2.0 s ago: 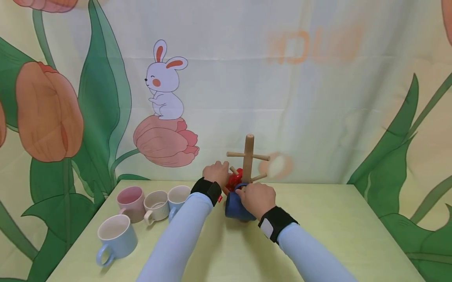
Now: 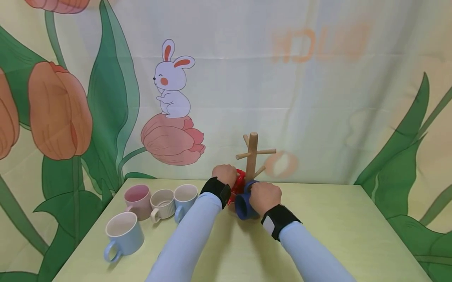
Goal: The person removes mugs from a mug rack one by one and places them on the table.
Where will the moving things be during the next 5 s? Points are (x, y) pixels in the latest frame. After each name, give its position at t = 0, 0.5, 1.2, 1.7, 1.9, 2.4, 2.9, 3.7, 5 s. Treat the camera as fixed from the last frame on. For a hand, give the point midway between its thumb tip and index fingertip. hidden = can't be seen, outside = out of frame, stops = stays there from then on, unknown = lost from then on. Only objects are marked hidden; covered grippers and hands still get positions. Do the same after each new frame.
dark blue mug: (245, 205) (247, 205) (250, 204) (252, 204) (254, 203) (257, 202) stops
red mug: (239, 186) (237, 189) (235, 192) (235, 193) (235, 194) (237, 194) (237, 196) (236, 196) (232, 193)
left hand: (227, 173) (226, 175) (227, 173) (228, 174) (227, 176) (225, 181) (227, 181) (227, 181) (218, 190)
right hand: (246, 190) (247, 188) (249, 187) (251, 185) (252, 184) (254, 181) (254, 180) (254, 180) (261, 182)

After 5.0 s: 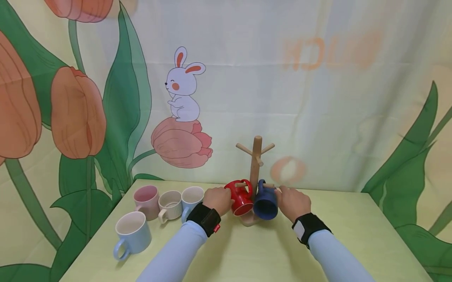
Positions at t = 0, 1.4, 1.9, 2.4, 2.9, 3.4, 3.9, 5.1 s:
dark blue mug: (266, 205) (265, 204) (261, 206) (259, 204) (262, 200) (268, 201) (275, 220) (269, 247)
left hand: (224, 193) (219, 216) (221, 220) (222, 221) (222, 223) (219, 226) (219, 228) (224, 232)
right hand: (267, 187) (261, 198) (256, 200) (252, 200) (253, 196) (257, 197) (265, 206) (260, 230)

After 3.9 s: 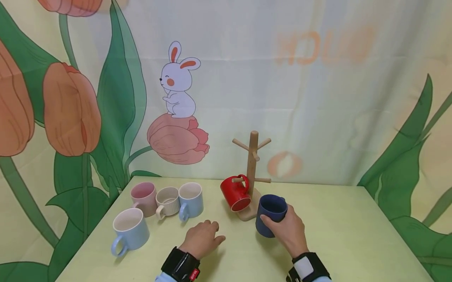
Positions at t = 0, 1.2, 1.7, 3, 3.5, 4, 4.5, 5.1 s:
dark blue mug: (271, 215) (266, 241) (256, 254) (249, 266) (254, 262) (262, 255) (259, 245) (248, 230)
left hand: (216, 224) (221, 227) (227, 228) (239, 248) (235, 247) (239, 247) (237, 240) (231, 231)
right hand: (262, 202) (257, 225) (247, 235) (241, 250) (247, 238) (257, 225) (259, 216) (263, 228)

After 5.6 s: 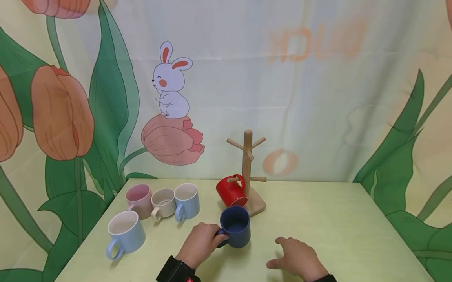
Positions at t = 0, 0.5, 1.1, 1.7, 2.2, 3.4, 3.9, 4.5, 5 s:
dark blue mug: (235, 226) (219, 225) (196, 224) (168, 223) (157, 227) stops
left hand: (221, 228) (207, 227) (187, 227) (162, 227) (152, 231) (153, 230) (153, 229) (158, 223) (175, 221)

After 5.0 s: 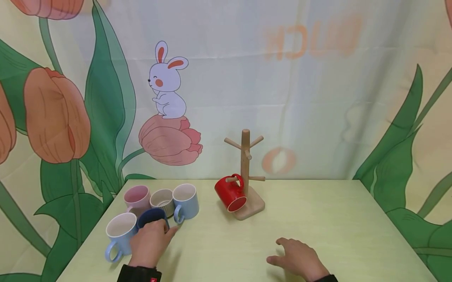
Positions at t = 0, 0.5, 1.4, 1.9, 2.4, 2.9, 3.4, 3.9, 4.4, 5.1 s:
red mug: (230, 193) (230, 193) (230, 193) (230, 193) (234, 196) (235, 197) (237, 199) (239, 200) (243, 203) (245, 204)
left hand: (174, 222) (195, 219) (217, 188) (222, 179) (225, 180) (224, 180) (226, 184) (227, 186) (231, 187) (234, 188)
right hand: (262, 240) (265, 235) (264, 211) (258, 187) (252, 179) (251, 177) (251, 177) (252, 175) (252, 173) (252, 171)

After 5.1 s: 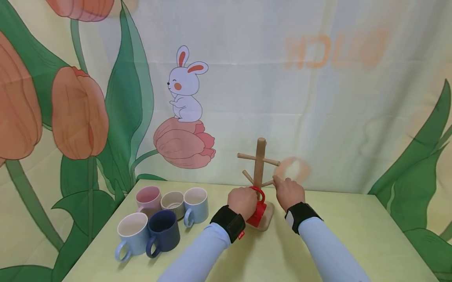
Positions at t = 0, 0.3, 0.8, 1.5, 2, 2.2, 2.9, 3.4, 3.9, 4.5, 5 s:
red mug: (257, 212) (255, 213) (248, 210) (246, 210) (244, 209) (245, 209) (251, 209) (256, 210) (258, 208) (262, 208) (262, 207)
left hand: (245, 195) (245, 195) (229, 178) (240, 172) (241, 174) (239, 175) (236, 177) (236, 178) (236, 180) stops
right hand: (264, 179) (263, 181) (253, 186) (245, 192) (246, 193) (247, 194) (252, 194) (257, 194) (259, 193) (261, 188) (260, 186)

